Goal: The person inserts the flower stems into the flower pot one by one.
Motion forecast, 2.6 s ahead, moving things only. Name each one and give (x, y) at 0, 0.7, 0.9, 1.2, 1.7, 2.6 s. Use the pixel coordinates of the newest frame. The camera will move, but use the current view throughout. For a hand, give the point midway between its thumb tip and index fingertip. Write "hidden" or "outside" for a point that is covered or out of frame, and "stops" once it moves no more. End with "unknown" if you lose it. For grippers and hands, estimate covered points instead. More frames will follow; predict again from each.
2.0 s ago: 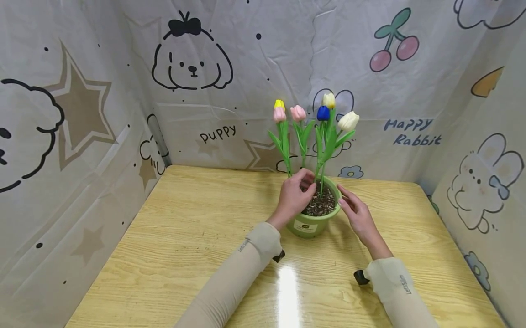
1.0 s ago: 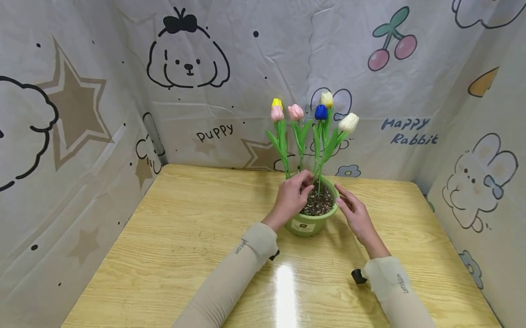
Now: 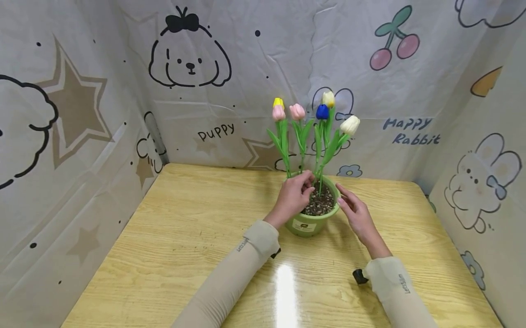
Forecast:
left hand: (313, 184) (312, 183) (312, 182) (312, 181) (311, 180) (275, 184)

